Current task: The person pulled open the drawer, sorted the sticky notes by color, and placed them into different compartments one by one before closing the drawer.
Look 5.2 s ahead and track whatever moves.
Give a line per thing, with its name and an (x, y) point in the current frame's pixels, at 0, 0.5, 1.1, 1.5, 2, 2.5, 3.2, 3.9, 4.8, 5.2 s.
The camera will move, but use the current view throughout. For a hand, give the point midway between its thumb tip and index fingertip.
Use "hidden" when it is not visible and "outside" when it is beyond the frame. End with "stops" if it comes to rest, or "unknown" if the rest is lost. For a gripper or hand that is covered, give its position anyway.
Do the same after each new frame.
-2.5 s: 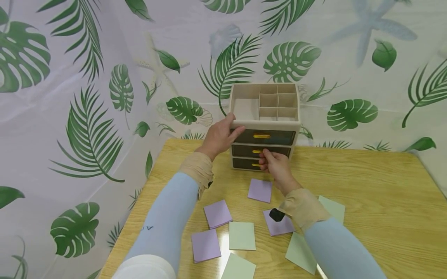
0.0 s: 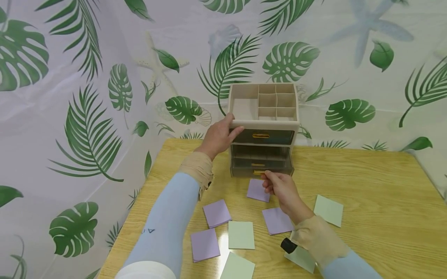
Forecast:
purple sticky note pad: (258, 190) (258, 190) (258, 190) (258, 190) (258, 190) (258, 190) (258, 192) (260, 192) (283, 193) (292, 193)
left hand: (244, 128) (244, 128) (244, 128) (245, 128) (244, 123) (231, 143) (237, 169) (238, 174) stops
right hand: (267, 172) (265, 180) (264, 183) (264, 183) (266, 190) (272, 190) (272, 180) (272, 180) (292, 184) (298, 184)

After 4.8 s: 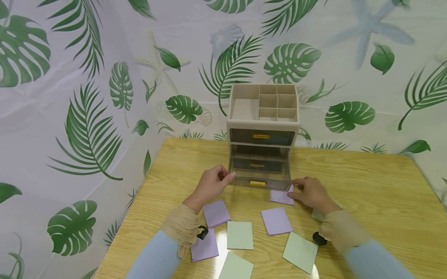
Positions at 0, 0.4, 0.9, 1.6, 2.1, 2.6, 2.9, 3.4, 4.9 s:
purple sticky note pad: (282, 194) (291, 194) (297, 194) (297, 194) (297, 193) (298, 191) (298, 191) (299, 189) (307, 161)
right hand: (291, 185) (297, 185) (303, 184) (302, 185) (303, 184) (304, 179) (304, 178) (307, 176) (319, 152)

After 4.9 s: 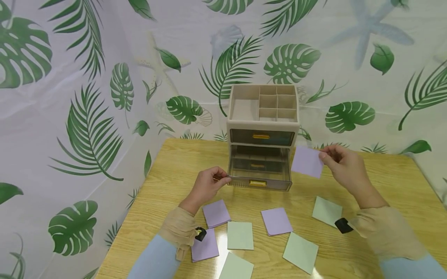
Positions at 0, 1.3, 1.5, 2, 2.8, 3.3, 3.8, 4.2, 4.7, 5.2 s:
purple sticky note pad: (307, 161) (270, 159) (266, 159) (255, 162) (245, 165) (243, 166) stops
right hand: (319, 152) (283, 149) (278, 150) (269, 152) (258, 155) (256, 158) (255, 160) stops

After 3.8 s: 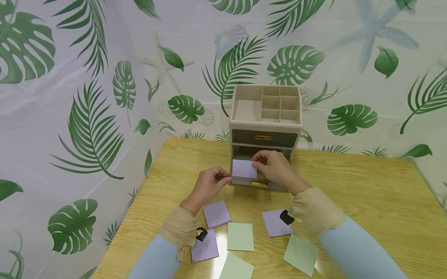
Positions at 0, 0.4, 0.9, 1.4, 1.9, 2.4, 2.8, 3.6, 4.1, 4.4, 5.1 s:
right hand: (257, 161) (257, 162) (257, 162) (256, 163) (256, 163) (256, 165) (256, 162) (270, 175) (274, 200) (276, 207) (283, 205)

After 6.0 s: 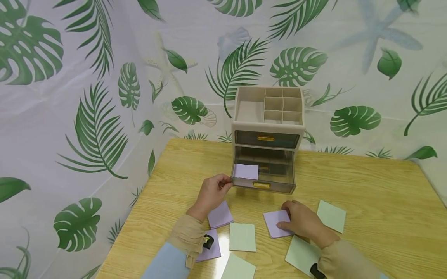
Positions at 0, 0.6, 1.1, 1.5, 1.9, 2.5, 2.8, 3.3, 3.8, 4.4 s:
purple sticky note pad: (278, 224) (278, 224) (278, 223) (278, 221) (278, 220) (277, 223) (275, 223) (274, 217) (270, 203) (262, 176)
right hand: (282, 210) (282, 211) (282, 208) (282, 204) (282, 204) (281, 205) (279, 205) (276, 197) (275, 186) (274, 164)

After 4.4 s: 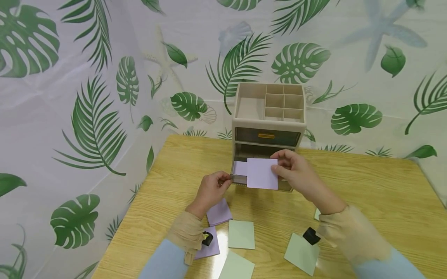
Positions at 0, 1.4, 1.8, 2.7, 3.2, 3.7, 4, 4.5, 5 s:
purple sticky note pad: (263, 174) (249, 162) (247, 163) (246, 166) stops
right hand: (274, 162) (261, 156) (260, 156) (259, 158) (258, 160) (258, 162) (258, 163) (259, 162) (262, 159)

